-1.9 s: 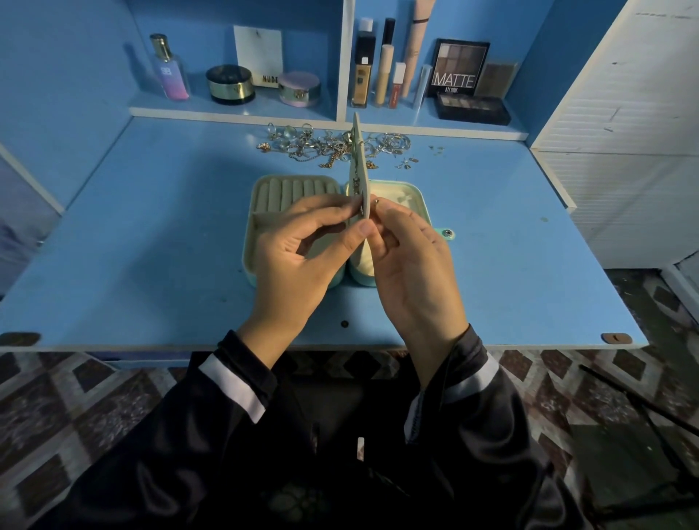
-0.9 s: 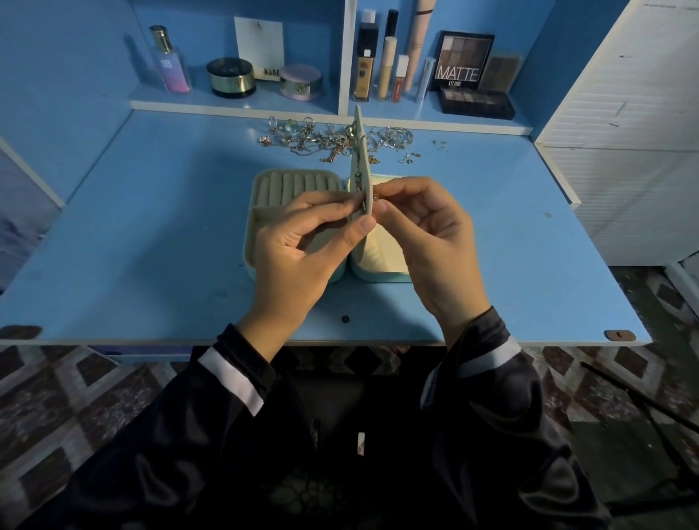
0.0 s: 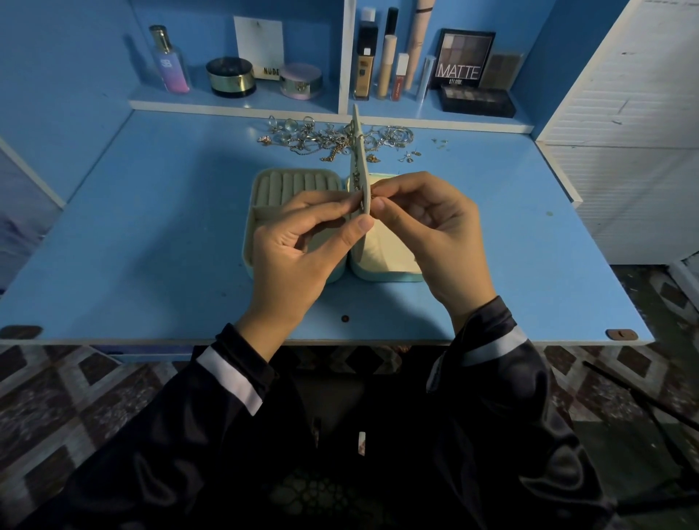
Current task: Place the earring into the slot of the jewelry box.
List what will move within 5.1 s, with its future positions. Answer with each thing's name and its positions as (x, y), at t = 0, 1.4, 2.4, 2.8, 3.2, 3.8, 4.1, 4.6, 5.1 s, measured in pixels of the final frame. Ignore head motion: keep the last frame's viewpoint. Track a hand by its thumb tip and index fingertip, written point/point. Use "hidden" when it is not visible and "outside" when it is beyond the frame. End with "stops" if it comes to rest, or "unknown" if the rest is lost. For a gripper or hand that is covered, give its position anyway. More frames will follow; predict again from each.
beige perforated earring panel of the jewelry box: (359, 167) (383, 188) (395, 226) stops
small teardrop stud earring: hidden hidden hidden hidden (419, 151) (419, 151) (420, 151) (421, 132) (414, 133)
left hand: (358, 219)/(345, 189) (369, 174)/(370, 149) (401, 219)/(395, 183) (404, 185)/(402, 183) (410, 142)/(410, 140) (414, 145)/(416, 146) (415, 146)/(414, 149) (414, 131)/(415, 132) (406, 134)/(412, 126)
right hand: (376, 207)/(374, 191) (407, 169)/(398, 148) (439, 245)/(433, 217) (446, 215)/(435, 212) (455, 161)/(452, 158) (457, 149)/(454, 152) (457, 149)/(453, 152) (458, 143)/(454, 147) (450, 156)/(449, 159)

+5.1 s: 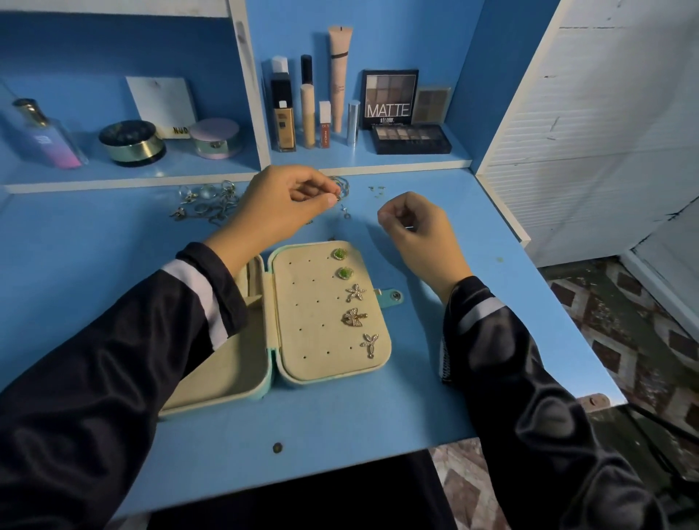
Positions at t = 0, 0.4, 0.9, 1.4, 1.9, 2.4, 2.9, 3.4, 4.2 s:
beige perforated earring panel of the jewelry box: (329, 311) (329, 311) (329, 311) (332, 299) (320, 290) (316, 285) (315, 287) (308, 291) (280, 280)
small teardrop stud earring: (339, 198) (323, 236) (327, 271) (326, 314) (327, 346) (324, 347) hidden hidden hidden
left hand: (332, 196)/(337, 188) (320, 236)/(319, 232) (325, 273)/(314, 271) (323, 308)/(327, 308) (324, 331)/(333, 338) (321, 332)/(330, 339) (324, 336)/(329, 331) (324, 352)/(318, 325) (290, 349)/(279, 321)
right hand: (384, 214)/(383, 218) (376, 257)/(372, 263) (374, 277)/(370, 282) (378, 277)/(375, 282) (370, 275)/(366, 281) (362, 272)/(360, 279) (372, 285)/(365, 289) (369, 293)/(363, 300) (340, 310)/(334, 311)

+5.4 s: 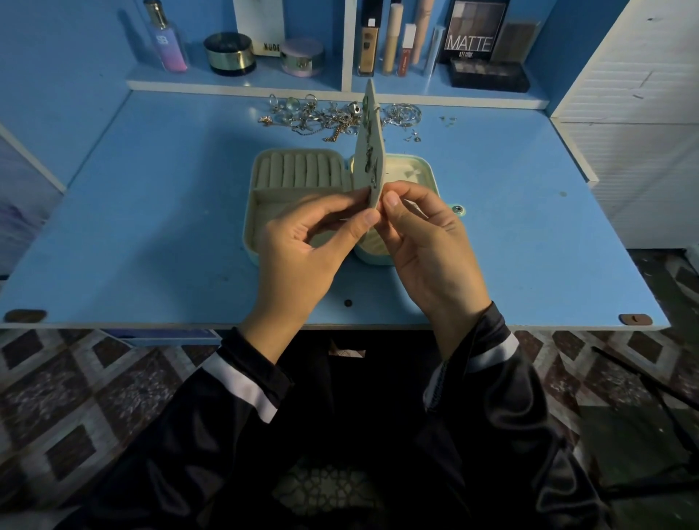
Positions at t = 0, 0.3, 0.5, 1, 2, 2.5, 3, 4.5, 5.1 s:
beige perforated earring panel of the jewelry box: (369, 153) (369, 153) (369, 153) (367, 151) (366, 151) (366, 151) (366, 150) (401, 199) (397, 205)
left hand: (365, 213)/(355, 193) (365, 213)/(355, 195) (364, 214)/(357, 194) (363, 212)/(356, 190) (363, 210)/(355, 188) (360, 213)/(353, 193) (366, 211)/(359, 191) (399, 216)/(395, 187) (401, 220)/(400, 180)
right hand: (385, 202)/(384, 193) (383, 203)/(380, 193) (383, 202)/(376, 192) (379, 203)/(373, 193) (376, 198)/(375, 192) (373, 198)/(373, 195) (375, 198)/(375, 187) (455, 209)/(444, 187) (442, 221)/(438, 197)

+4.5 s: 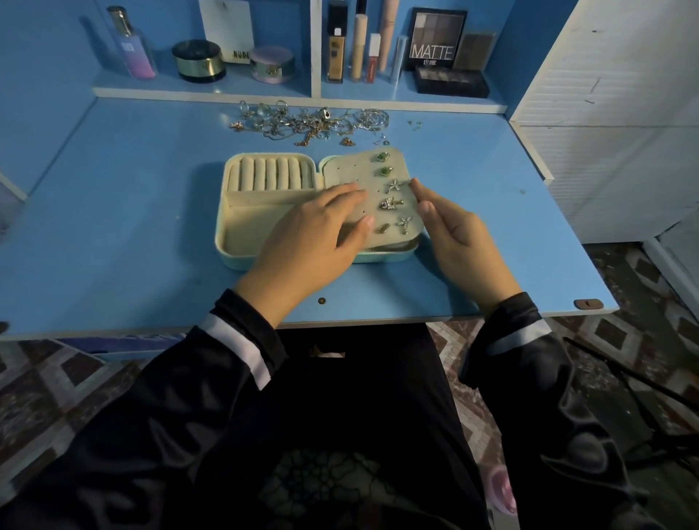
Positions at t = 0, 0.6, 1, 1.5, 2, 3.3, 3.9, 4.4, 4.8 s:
gold butterfly earring: (347, 142) (347, 142) (347, 142) (347, 142) (351, 140) (355, 127) (355, 126) (365, 123) (359, 123)
left hand: (368, 215)/(364, 188) (370, 219)/(369, 181) (358, 158)/(365, 154) (343, 130)/(350, 128) (348, 137)/(353, 137) (351, 119)/(354, 120) (350, 124)/(364, 121) (362, 124)/(368, 115) (356, 117)/(359, 116)
right hand: (420, 207)/(410, 187) (410, 219)/(406, 197) (422, 176)/(414, 180) (410, 144)/(409, 141) (429, 136)/(426, 133) (428, 122)/(420, 118) (430, 124)/(419, 120) (425, 124)/(420, 122) (427, 123)/(425, 124)

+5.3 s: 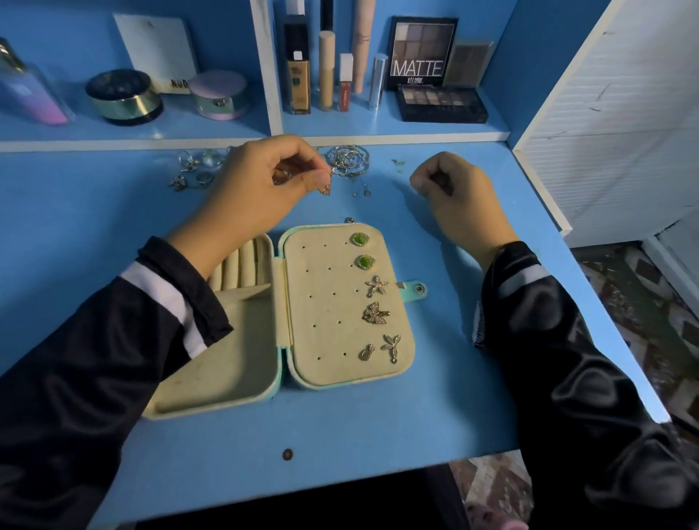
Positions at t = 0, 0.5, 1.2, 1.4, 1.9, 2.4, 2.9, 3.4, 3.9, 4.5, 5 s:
beige perforated earring panel of the jewelry box: (346, 305) (346, 305) (346, 305) (346, 305) (351, 295) (352, 291) (352, 288) (353, 287) (353, 290) (344, 290) (323, 281)
gold butterfly earring: (324, 190) (316, 243) (332, 281) (331, 281) (327, 286) (335, 285) (333, 286) (339, 289) (341, 288) (331, 294) (308, 289)
left hand: (327, 174)/(327, 171) (319, 228)/(316, 225) (334, 268)/(335, 264) (335, 267)/(339, 263) (336, 269)/(344, 263) (344, 270)/(352, 263) (343, 270)/(345, 264) (351, 272)/(350, 263) (341, 274)/(346, 262) (356, 333)/(341, 264) (342, 371)/(319, 264)
right hand: (420, 181)/(417, 186) (399, 248)/(393, 251) (398, 248)/(396, 253) (396, 249)/(393, 253) (396, 240)/(391, 243) (390, 229)/(390, 231) (390, 230)/(388, 231) (390, 228)/(389, 228) (394, 234)/(391, 237) (392, 238)/(388, 242) (370, 230)/(364, 239)

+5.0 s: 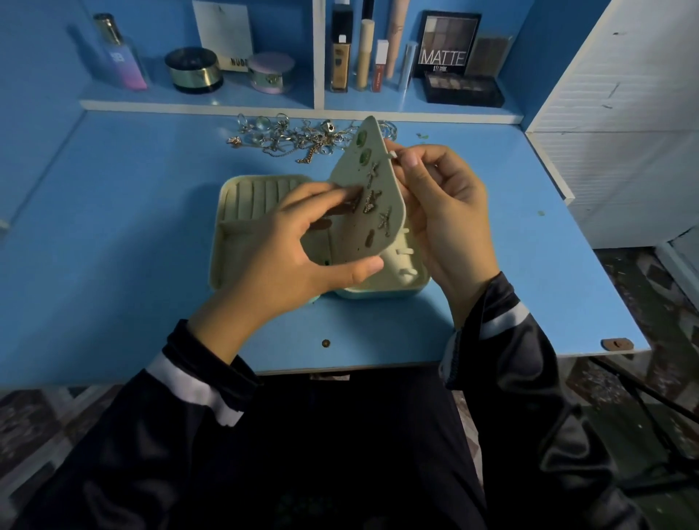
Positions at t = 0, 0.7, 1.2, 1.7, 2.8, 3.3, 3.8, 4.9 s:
beige perforated earring panel of the jewelry box: (367, 197) (351, 192) (345, 190) stops
gold butterfly earring: (355, 201) (342, 196) stops
left hand: (379, 261)/(361, 190) (357, 256)/(346, 190) (349, 256)/(339, 189) (347, 256)/(338, 190) (347, 257)/(335, 186) (347, 257)/(334, 190) stops
right hand: (404, 163)/(400, 169) (369, 188)/(373, 186) (367, 200)/(367, 193) (361, 192)/(357, 189) (358, 188)/(356, 187) stops

